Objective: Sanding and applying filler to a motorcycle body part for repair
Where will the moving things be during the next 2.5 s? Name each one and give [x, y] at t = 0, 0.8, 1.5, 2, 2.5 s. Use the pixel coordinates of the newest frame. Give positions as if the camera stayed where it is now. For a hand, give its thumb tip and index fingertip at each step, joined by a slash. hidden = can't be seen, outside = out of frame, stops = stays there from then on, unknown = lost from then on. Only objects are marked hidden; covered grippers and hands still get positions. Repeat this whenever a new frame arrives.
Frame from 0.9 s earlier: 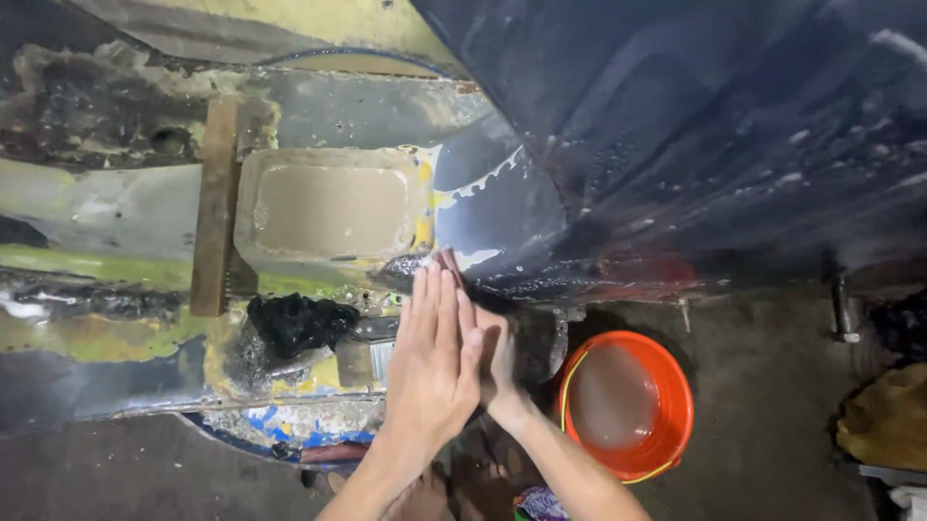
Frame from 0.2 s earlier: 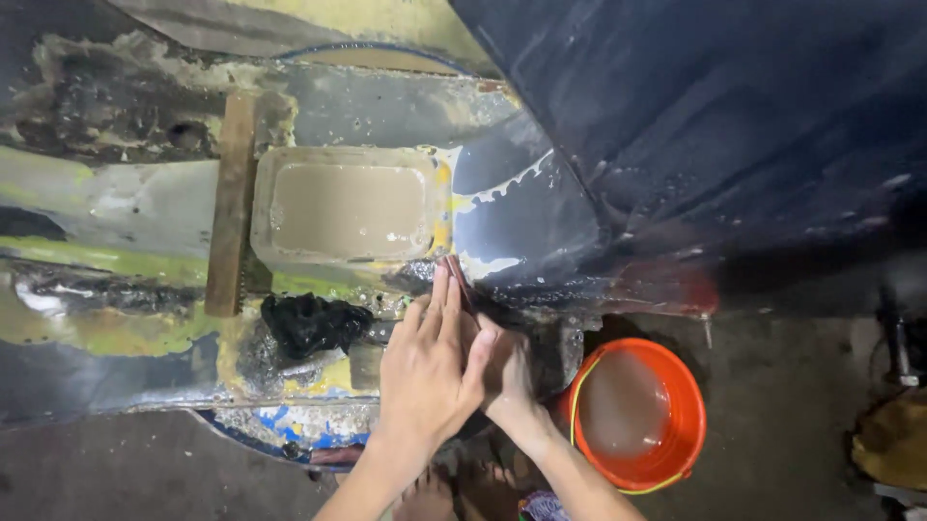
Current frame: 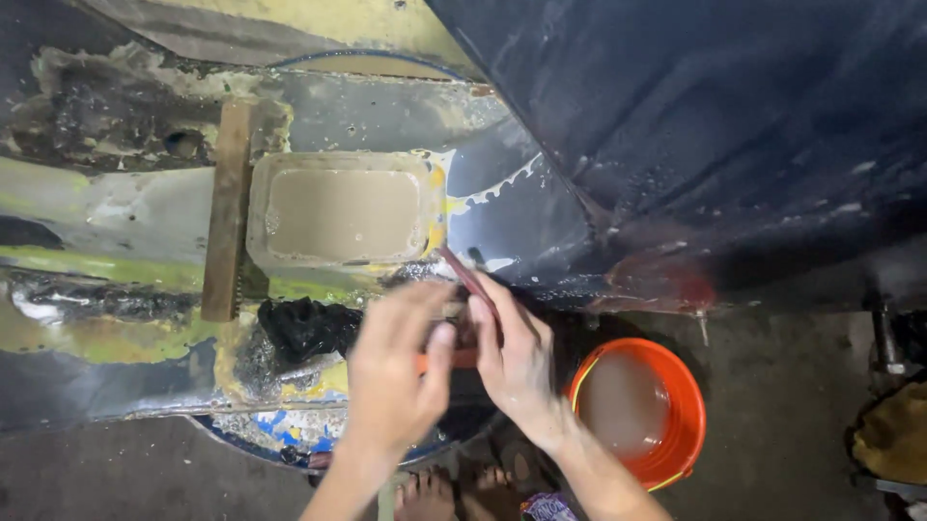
dark red sandpaper block: [465, 276] [374, 229] [504, 193] hidden hidden
left hand: [444, 331]/[448, 287] [348, 245]/[352, 228] [505, 243]/[504, 212] [539, 204]/[514, 150] [548, 148]/[558, 88]
right hand: [479, 308]/[472, 272] [399, 232]/[399, 228] [435, 347]/[450, 337] [452, 347]/[466, 355] [458, 364]/[465, 342]

